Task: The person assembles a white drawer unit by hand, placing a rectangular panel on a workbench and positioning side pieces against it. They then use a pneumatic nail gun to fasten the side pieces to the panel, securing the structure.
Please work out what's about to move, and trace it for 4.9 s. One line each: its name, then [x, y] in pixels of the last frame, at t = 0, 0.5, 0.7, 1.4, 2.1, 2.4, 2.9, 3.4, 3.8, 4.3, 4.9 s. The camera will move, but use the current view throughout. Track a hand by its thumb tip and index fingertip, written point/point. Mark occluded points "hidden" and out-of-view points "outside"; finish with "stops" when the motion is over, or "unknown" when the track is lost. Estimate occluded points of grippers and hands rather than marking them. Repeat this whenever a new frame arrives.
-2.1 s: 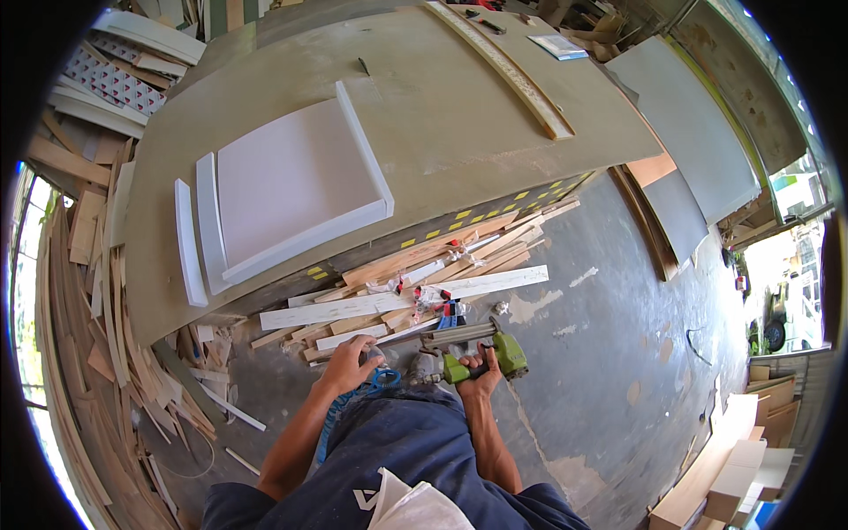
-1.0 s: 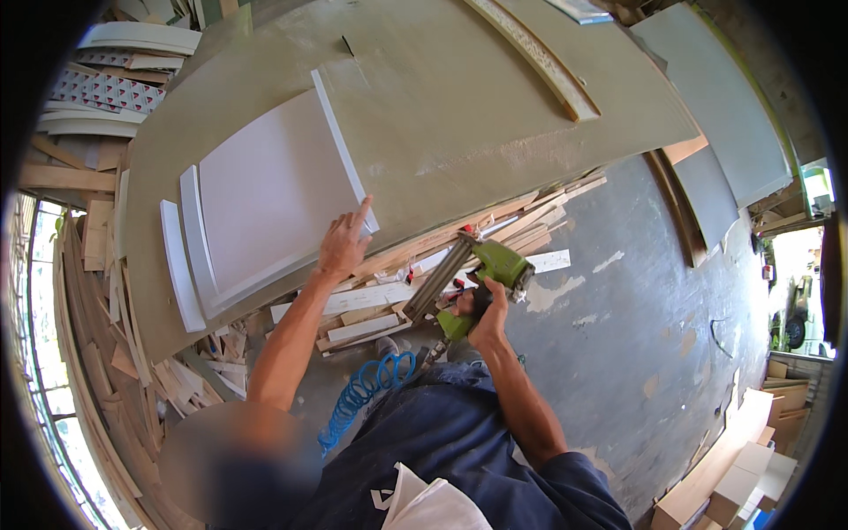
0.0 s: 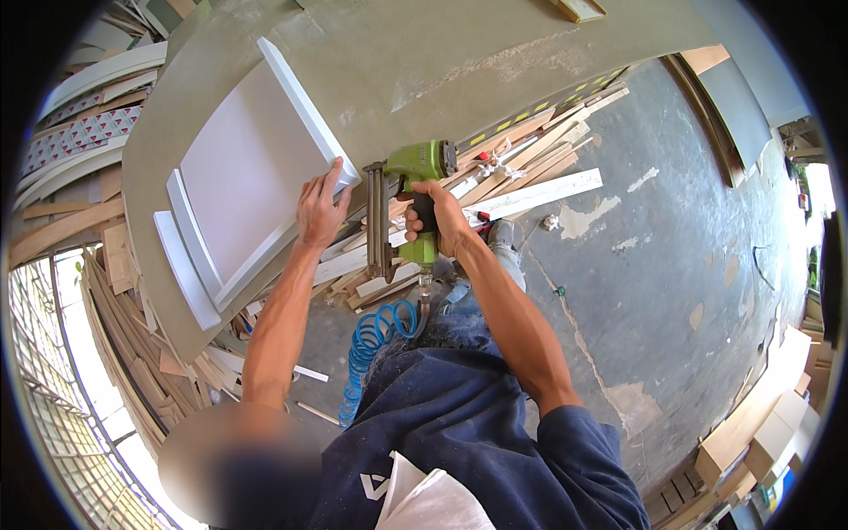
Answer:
left hand: [347, 188]/[339, 157] [348, 187]/[339, 158] [347, 186]/[338, 165] [344, 185]/[335, 179] stops

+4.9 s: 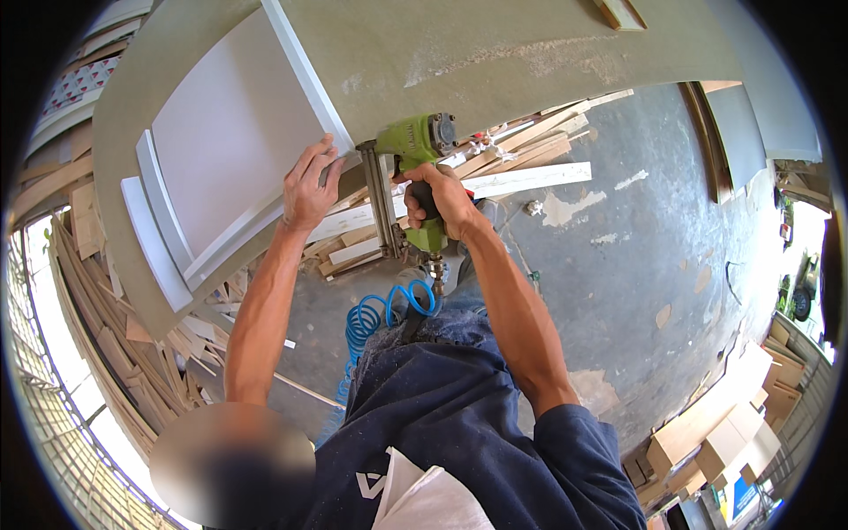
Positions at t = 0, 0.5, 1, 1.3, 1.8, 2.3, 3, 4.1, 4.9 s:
green pneumatic nail gun: [409, 170] [428, 152] [423, 148] [418, 146] [419, 145] [417, 147] hidden [419, 149] [419, 149]
blue coiled air hose: [367, 317] [362, 319] [389, 309] [388, 309] [387, 304] [386, 305] hidden [385, 303] [383, 304]
right hand: [413, 172]/[398, 184] [443, 145]/[423, 161] [437, 139]/[420, 163] [433, 136]/[415, 162] stops

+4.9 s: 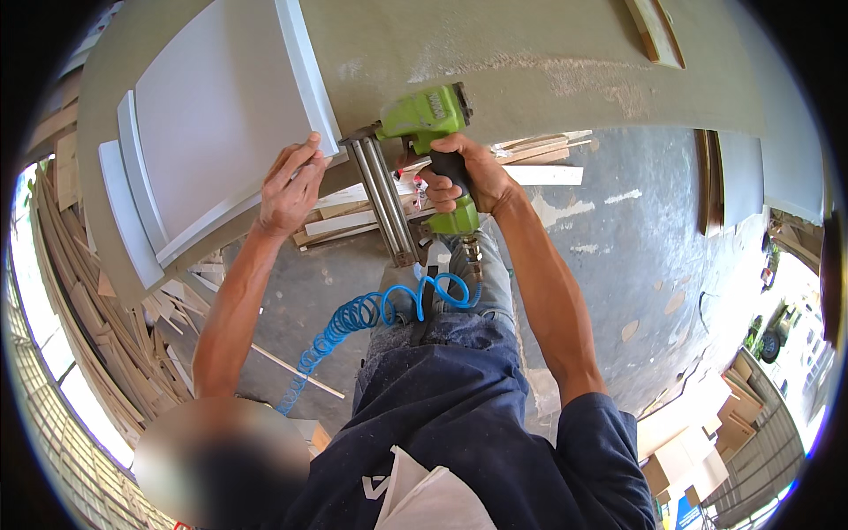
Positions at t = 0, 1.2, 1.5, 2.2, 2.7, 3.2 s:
green pneumatic nail gun: [416, 154] [415, 178] stops
right hand: [438, 142]/[414, 165] [440, 175]/[407, 188] [439, 175]/[404, 187] [437, 173]/[414, 189] stops

